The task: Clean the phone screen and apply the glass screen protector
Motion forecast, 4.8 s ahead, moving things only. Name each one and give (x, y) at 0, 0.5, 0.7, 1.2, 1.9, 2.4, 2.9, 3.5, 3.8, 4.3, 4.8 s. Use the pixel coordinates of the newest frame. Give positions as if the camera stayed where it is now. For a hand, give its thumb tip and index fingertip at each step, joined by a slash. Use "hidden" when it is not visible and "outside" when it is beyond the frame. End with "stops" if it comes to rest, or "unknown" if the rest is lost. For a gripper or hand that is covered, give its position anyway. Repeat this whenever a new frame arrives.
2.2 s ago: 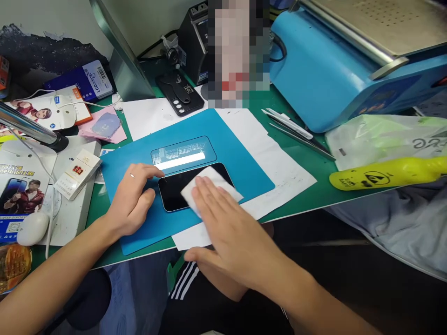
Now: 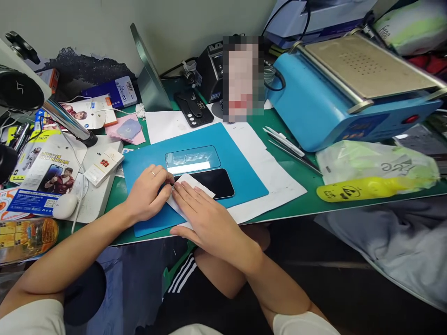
white cleaning cloth: (189, 193) (223, 177) (227, 182) (219, 187) (191, 188) (187, 189) (184, 180) (186, 187) (202, 178) (218, 177) (222, 180)
left hand: (169, 183)/(172, 187) (169, 187)/(160, 199) (163, 180)/(160, 187) (165, 183)/(158, 193) (163, 175)/(159, 187) (166, 177)/(160, 190) stops
right hand: (170, 231)/(173, 190) (201, 211)/(212, 172) (204, 214)/(216, 176) (196, 216)/(207, 181) (160, 224)/(176, 183) (151, 228)/(165, 184) (150, 218)/(163, 179) (150, 222)/(163, 181) (179, 208)/(186, 169) (195, 211)/(206, 173) (197, 216)/(211, 173)

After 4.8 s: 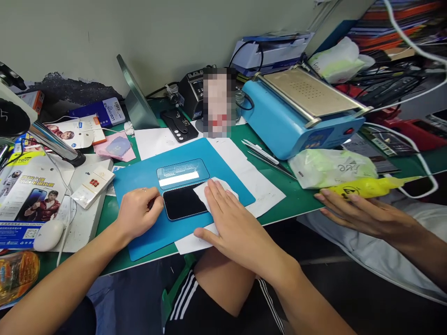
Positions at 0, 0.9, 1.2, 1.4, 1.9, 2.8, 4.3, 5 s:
white cleaning cloth: (214, 193) (217, 201) (193, 202) (188, 205) (179, 206) (212, 209) (211, 200) (221, 156)
left hand: (160, 196)/(154, 209) (162, 199)/(157, 210) (161, 197)/(157, 209) (161, 197)/(157, 209) (161, 196)/(157, 209) (161, 197)/(156, 209) (163, 197)/(157, 209) (157, 190)/(156, 200)
right hand: (195, 232)/(204, 187) (206, 239)/(210, 192) (172, 254)/(180, 197) (173, 264)/(177, 206) (168, 265)/(169, 207) (213, 240)/(211, 201) (203, 236)/(205, 193) (218, 163)/(214, 152)

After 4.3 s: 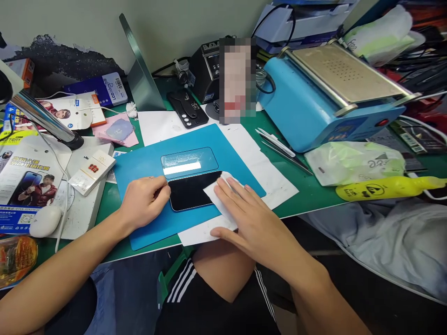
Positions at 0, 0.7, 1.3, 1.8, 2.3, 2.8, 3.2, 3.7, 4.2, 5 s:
white cleaning cloth: (223, 192) (235, 144) (237, 146) stops
glass screen protector: (189, 162) (189, 162) (189, 162) (190, 163) (192, 173) (198, 184) (204, 191) stops
left hand: (165, 187)/(159, 199) (159, 179)/(158, 190) (161, 178)/(158, 159) (165, 181)/(163, 157) (168, 183)/(169, 159) (184, 197)/(180, 174) (191, 215)/(185, 180) (188, 213)/(185, 175) (187, 210)/(185, 172) (185, 205)/(181, 169)
right hand: (207, 228)/(211, 184) (226, 152)/(222, 140) (210, 169)/(197, 142) (210, 167)/(200, 149) (221, 163)/(216, 170) (232, 187)/(214, 187) (225, 201)/(224, 168) (225, 198)/(219, 168) (226, 201)/(218, 168) (228, 201)/(220, 172)

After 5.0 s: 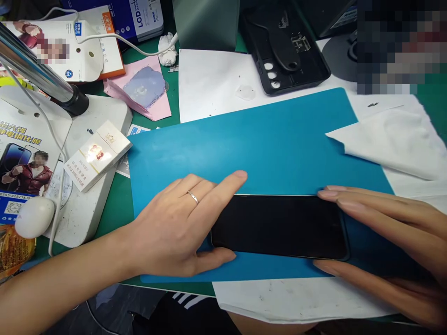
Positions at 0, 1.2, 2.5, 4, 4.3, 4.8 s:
white cleaning cloth: (388, 142) (388, 142) (388, 142) (387, 151) (237, 213) (378, 214)
left hand: (234, 243)/(243, 180) (232, 240)/(256, 177) (228, 237)/(260, 179) (227, 243)/(236, 178) (226, 242)/(235, 178) (223, 241)/(233, 177)
right hand: (310, 242)/(336, 201) (313, 240)/(343, 197) (320, 242)/(346, 192) (383, 174)/(371, 181) (249, 243)/(234, 243) (430, 237)/(399, 233)

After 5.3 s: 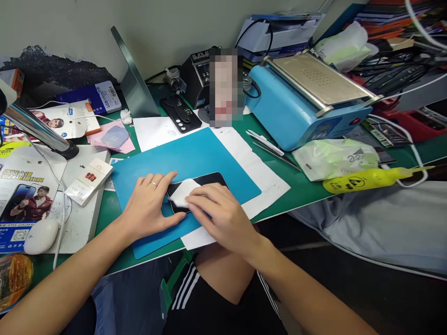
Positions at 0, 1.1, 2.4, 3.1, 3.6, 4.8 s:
white cleaning cloth: (186, 193) (208, 189) (217, 187) (219, 184) (217, 197) (227, 192)
right hand: (193, 203)/(185, 203) (200, 221)/(191, 191) (211, 214)/(199, 191) (220, 201)/(208, 187) (206, 192)/(210, 194) (219, 186)/(222, 192)

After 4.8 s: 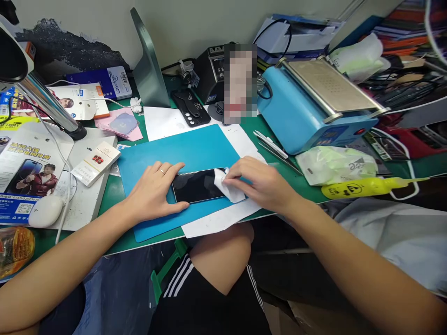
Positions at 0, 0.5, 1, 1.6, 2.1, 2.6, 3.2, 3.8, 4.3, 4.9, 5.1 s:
white cleaning cloth: (230, 184) (217, 189) (217, 190) (228, 181) (223, 183) (216, 187) (216, 186) (201, 195) (186, 187) stops
left hand: (187, 204)/(184, 166) (187, 204)/(184, 165) (188, 204)/(184, 166) (187, 204)/(184, 166) (188, 204)/(184, 166) (187, 204)/(184, 166) (188, 205)/(185, 166) (188, 205)/(183, 165) (200, 215)/(185, 164) stops
right hand: (223, 178)/(225, 185) (210, 186)/(217, 191) (209, 189)/(222, 191) (218, 179)/(228, 181) (213, 183)/(225, 189) (207, 189)/(218, 194) (207, 186)/(218, 192) (208, 203)/(203, 205) (182, 211)/(177, 189) (176, 219)/(176, 193) (174, 215)/(176, 191)

